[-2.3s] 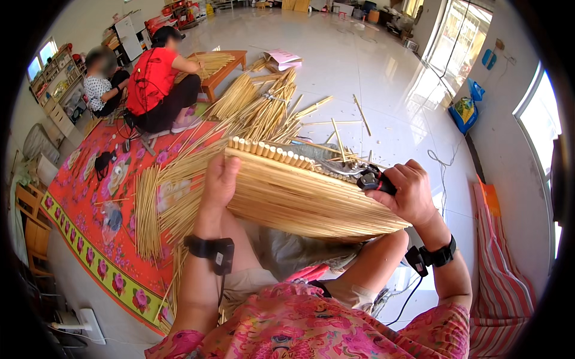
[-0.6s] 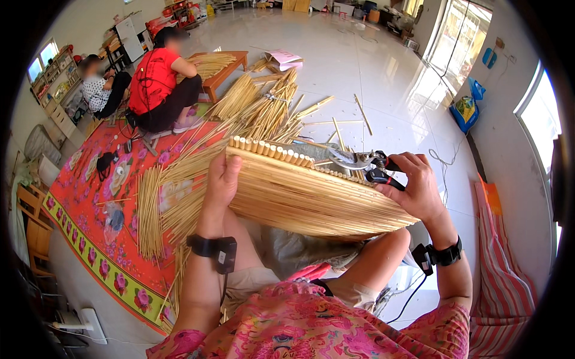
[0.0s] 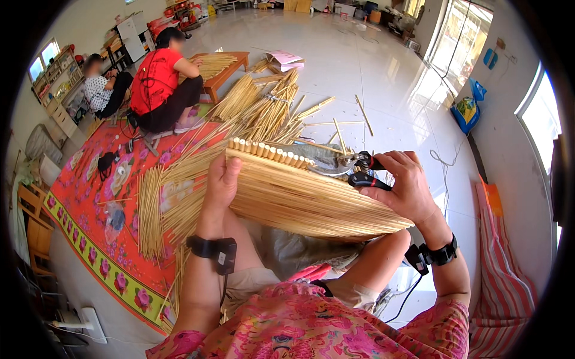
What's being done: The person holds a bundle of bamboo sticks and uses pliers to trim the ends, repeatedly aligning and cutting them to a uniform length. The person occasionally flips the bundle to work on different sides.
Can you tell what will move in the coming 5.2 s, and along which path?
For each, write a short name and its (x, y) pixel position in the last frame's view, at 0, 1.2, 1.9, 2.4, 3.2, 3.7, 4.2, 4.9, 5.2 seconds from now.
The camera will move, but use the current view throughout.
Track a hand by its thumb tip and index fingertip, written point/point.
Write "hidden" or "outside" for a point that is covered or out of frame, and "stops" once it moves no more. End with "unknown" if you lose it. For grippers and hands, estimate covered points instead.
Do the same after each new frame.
right hand: (363, 192)/(377, 163) (372, 192)/(384, 165) (363, 195)/(376, 170) (362, 197)/(380, 175) (367, 195)/(381, 169) (360, 190)/(374, 161) (361, 189)/(373, 162) (367, 182)/(380, 164) (366, 194)/(379, 166)

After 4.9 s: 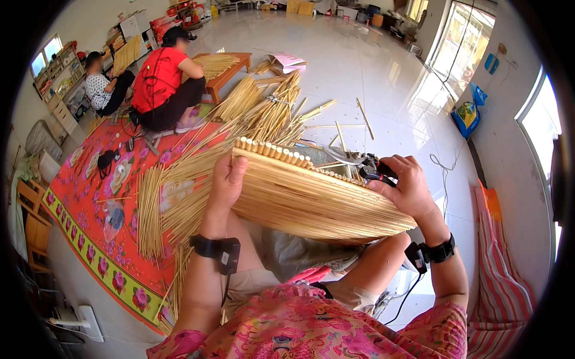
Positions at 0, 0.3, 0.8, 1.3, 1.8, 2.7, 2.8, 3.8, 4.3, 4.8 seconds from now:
bamboo stick panel: (309, 199) (307, 199) (308, 201) (308, 201) (309, 198) (309, 194) (304, 190) (296, 153) (319, 193) (327, 222)
black-handled pruning shears: (365, 168) (361, 173) (357, 173) (355, 173) (364, 173) (420, 236) (412, 239) (397, 232) (388, 238) (404, 202)
left hand: (243, 157)/(251, 147) (241, 159)/(250, 149) (241, 161)/(251, 149) (241, 160)/(250, 152) (243, 157)/(251, 150) (198, 149)/(208, 143) (192, 150)/(200, 143) (175, 156)/(189, 144) (209, 188)/(223, 179) (239, 205)/(249, 194)
right hand: (368, 186)/(382, 168) (368, 197)/(381, 170) (365, 198)/(377, 172) (361, 198)/(376, 173) (368, 191)/(386, 176) (419, 243)/(411, 243) (412, 247)/(402, 247) (401, 241)/(387, 238) (390, 254)/(377, 244) (404, 244)/(426, 184)

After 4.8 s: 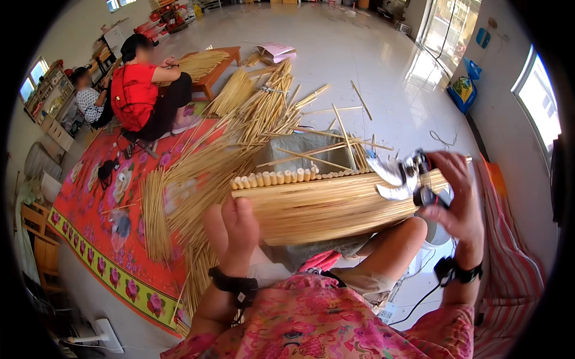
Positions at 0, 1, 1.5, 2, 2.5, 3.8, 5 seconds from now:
black-handled pruning shears: (411, 178) (358, 166) (360, 168) (366, 170) (372, 165) (357, 168) (366, 162)
left hand: (243, 196)/(252, 184) (245, 216)/(250, 204) (246, 213)/(256, 198) (250, 211)/(257, 194) (250, 206)/(254, 188) (252, 208)/(257, 192) (249, 203)/(254, 188)
right hand: (414, 220)/(431, 158) (385, 186)/(377, 147) (385, 189)/(380, 146) (383, 192)/(401, 158) (391, 185)/(399, 146) (383, 186)/(383, 154) (388, 183)/(400, 145)

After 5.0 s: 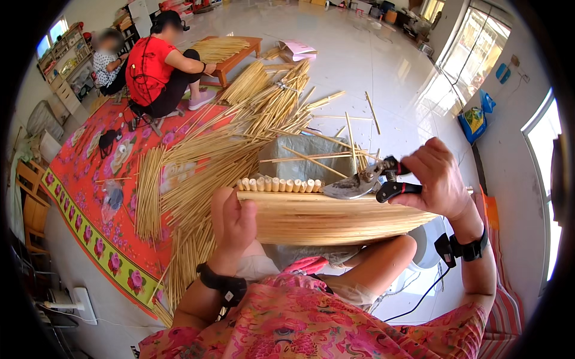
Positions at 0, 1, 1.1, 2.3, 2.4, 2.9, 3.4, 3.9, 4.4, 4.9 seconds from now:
black-handled pruning shears: (375, 179) (364, 176) (364, 176) (366, 182) (366, 182) (365, 183) (366, 183) (376, 176) (362, 178) (359, 179)
right hand: (393, 202)/(410, 168) (380, 203)/(392, 160) (380, 203)/(393, 162) (386, 207)/(398, 170) (386, 208)/(398, 172) (384, 208)/(395, 173) (383, 208)/(399, 179) (389, 201)/(404, 168) (380, 205)/(388, 162) (377, 206)/(387, 161)

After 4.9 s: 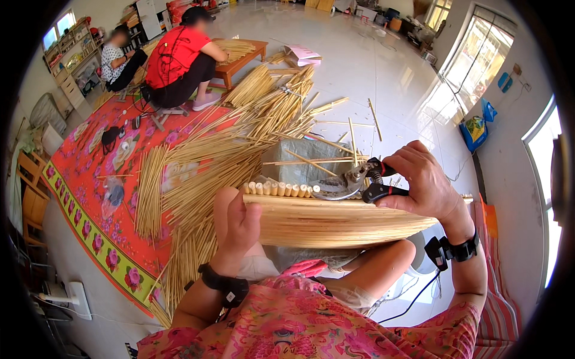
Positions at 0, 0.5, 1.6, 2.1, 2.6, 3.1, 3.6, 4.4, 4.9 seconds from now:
black-handled pruning shears: (362, 180) (367, 185) (360, 182) (363, 186) (372, 179) (362, 184) (361, 186) (408, 167) (360, 187)
right hand: (379, 206)/(389, 164) (381, 210)/(401, 182) (377, 207)/(388, 166) (378, 211)/(397, 181) (387, 205)/(400, 168) (383, 207)/(389, 174) (380, 211)/(392, 180) (406, 198)/(426, 157) (376, 213)/(390, 175)

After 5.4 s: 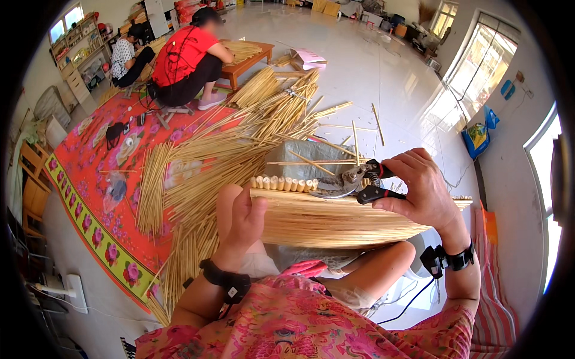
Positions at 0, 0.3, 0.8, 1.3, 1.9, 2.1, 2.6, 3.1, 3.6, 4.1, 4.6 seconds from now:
right hand: (375, 207)/(388, 168) (376, 205)/(386, 169) (377, 203)/(386, 165) (378, 203)/(387, 162) (378, 203)/(384, 165) (377, 204)/(387, 164) (377, 204)/(387, 164) (378, 204)/(388, 165) (377, 206)/(389, 169) (381, 209)/(395, 177) (384, 206)/(393, 171)

